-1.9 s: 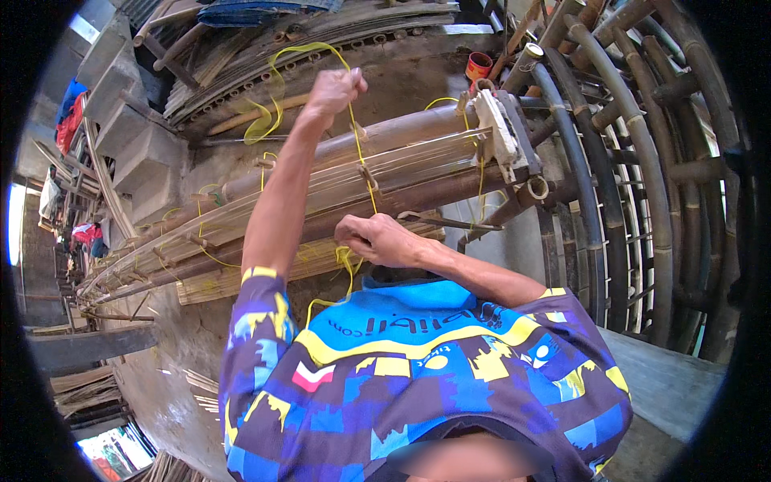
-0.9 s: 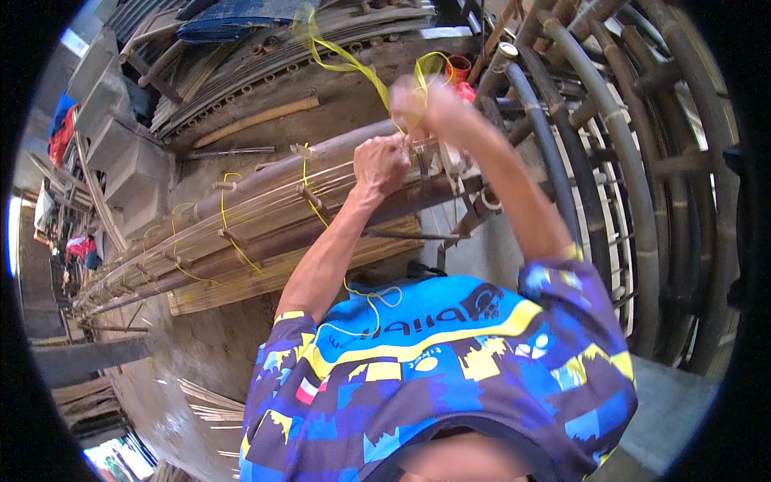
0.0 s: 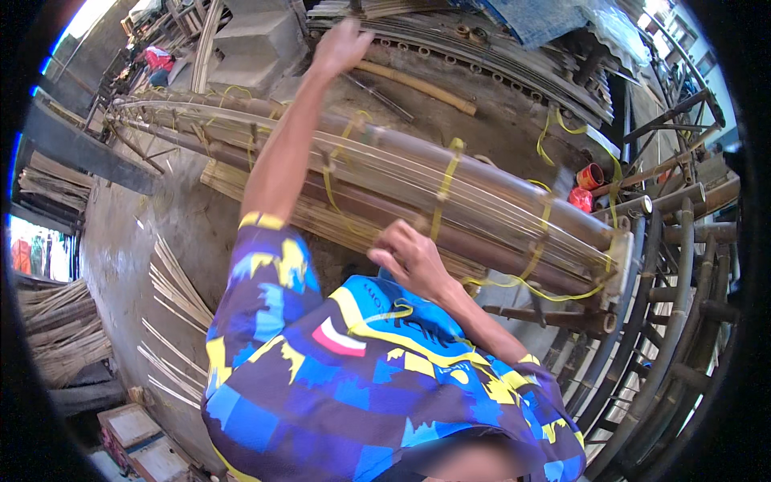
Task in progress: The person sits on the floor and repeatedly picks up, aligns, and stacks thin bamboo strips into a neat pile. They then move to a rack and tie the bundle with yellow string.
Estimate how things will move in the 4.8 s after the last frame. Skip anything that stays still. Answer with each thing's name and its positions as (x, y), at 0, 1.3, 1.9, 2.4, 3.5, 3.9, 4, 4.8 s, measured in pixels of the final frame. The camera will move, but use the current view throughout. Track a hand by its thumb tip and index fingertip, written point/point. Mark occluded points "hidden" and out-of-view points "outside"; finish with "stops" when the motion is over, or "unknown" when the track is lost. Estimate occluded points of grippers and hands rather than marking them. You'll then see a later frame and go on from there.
yellow string: (330, 171) (367, 160) (382, 172) (340, 152) stops
yellow string: (253, 142) (253, 142) (253, 142) (253, 142) (271, 107) (257, 129) (277, 126) (257, 130)
left hand: (376, 38)/(366, 41) (409, 112)/(411, 114) (427, 98)/(423, 80) outside (298, 125)/(297, 130) (309, 84)/(315, 97) (329, 96)/(333, 100) (208, 94)/(208, 96)
right hand: (376, 257)/(385, 249) (331, 242)/(331, 240) (311, 273)/(320, 256) (270, 174)/(285, 174) (295, 73)/(302, 83) (253, 175)/(257, 173) (264, 186)/(267, 185) (230, 152)/(237, 158)

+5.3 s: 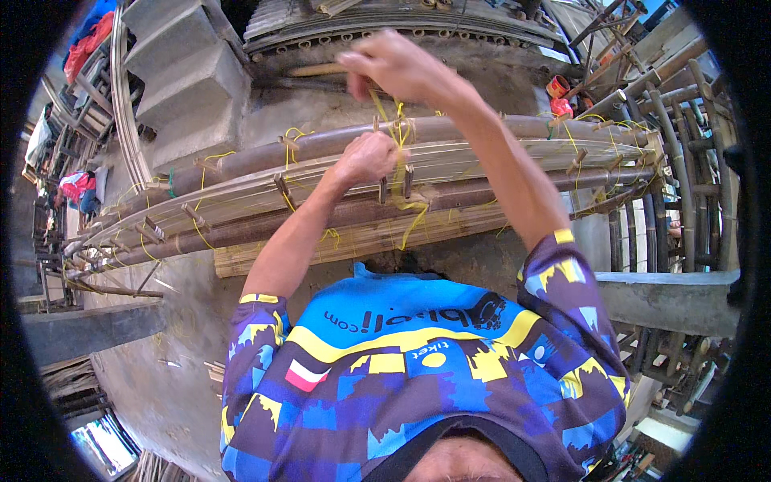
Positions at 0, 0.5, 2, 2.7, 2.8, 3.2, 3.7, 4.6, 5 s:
yellow string: (400, 151) (402, 142) (403, 171) stops
yellow string: (287, 175) (287, 175) (287, 175) (283, 151) (294, 153) (283, 185) stops
yellow string: (199, 201) (199, 201) (199, 201) (199, 201) (199, 201) (199, 201) (199, 201) (204, 181) (201, 187)
left hand: (402, 153)/(384, 160) (392, 152)/(381, 157) (384, 69)/(375, 74) (303, 164)/(299, 170) (302, 161)/(296, 171) (300, 135)/(301, 148) (262, 103)/(257, 105) (225, 181)/(230, 180) (234, 123)/(236, 134)
right hand: (352, 54)/(370, 79) (386, 55)/(383, 73) (360, 259)/(370, 255) (258, 68)/(272, 65) (285, 108)/(304, 110) (277, 234)/(277, 231) (329, 271)/(335, 269) (206, 129)/(214, 138) (209, 252)/(208, 248)

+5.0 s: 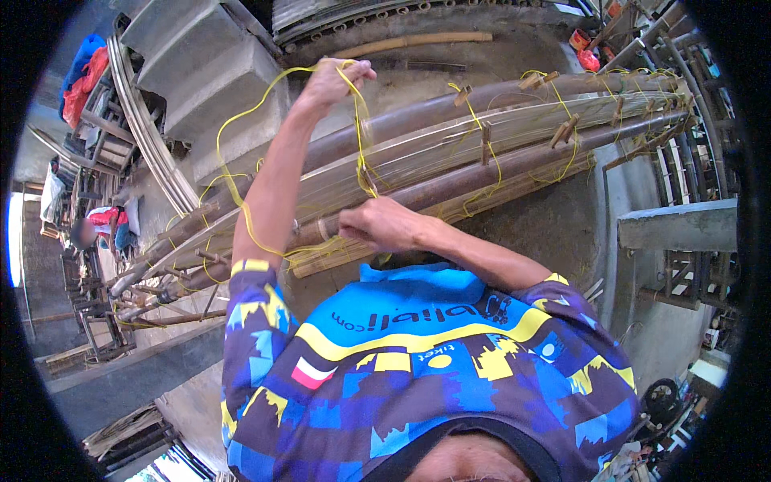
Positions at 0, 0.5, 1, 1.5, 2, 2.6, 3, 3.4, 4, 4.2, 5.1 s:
yellow string: (361, 151) (399, 163) (397, 159) (395, 154) (395, 154) (395, 154) (395, 154) (395, 154) (395, 154) hidden hidden
yellow string: (264, 221) (264, 221) (251, 188) (278, 203) (292, 190) stops
yellow string: (206, 235) (206, 235) (206, 235) (206, 235) (206, 235) (185, 228) (161, 249) (219, 230) (136, 266) stops
yellow string: (176, 262) (176, 262) (176, 262) (176, 262) (176, 262) (176, 262) (176, 262) (176, 262) (163, 245) (142, 250) (194, 225)
left hand: (364, 85)/(366, 97) (234, 82)/(233, 97) (292, 188)/(287, 190) (279, 171)/(283, 177) (242, 134)/(241, 136) (237, 211)/(240, 215) (224, 208)/(227, 213) (237, 150)/(240, 152) (194, 235)/(191, 229) (187, 230)/(189, 228) (187, 161)/(191, 158)
right hand: (360, 233)/(356, 229) (409, 253)/(414, 250) (192, 156)/(216, 157) (264, 249)/(266, 244) (314, 278)/(319, 273) (146, 172)/(159, 161) (177, 248)/(186, 250) (271, 284)/(271, 277) (161, 254)/(170, 257) (101, 217)/(111, 210) (250, 298)/(251, 292)

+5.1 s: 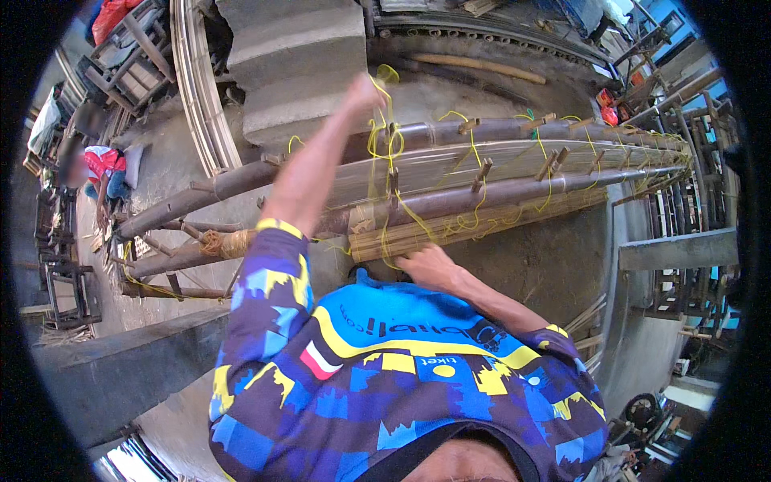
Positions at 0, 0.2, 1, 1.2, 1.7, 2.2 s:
yellow string: (392, 163) (391, 166) (357, 171) stops
yellow string: (293, 147) (293, 147) (308, 166) (293, 131) (280, 170) (300, 207)
left hand: (372, 87)/(374, 88) (240, 23)/(244, 32) (297, 166)/(296, 163) (285, 159)/(290, 162) (259, 127)/(264, 143) (264, 91)/(262, 83)
right hand: (418, 273)/(417, 267) (466, 295)/(465, 282) (186, 81)/(204, 87) (263, 84)/(266, 73) (255, 246)/(258, 242) (491, 247)/(481, 250)

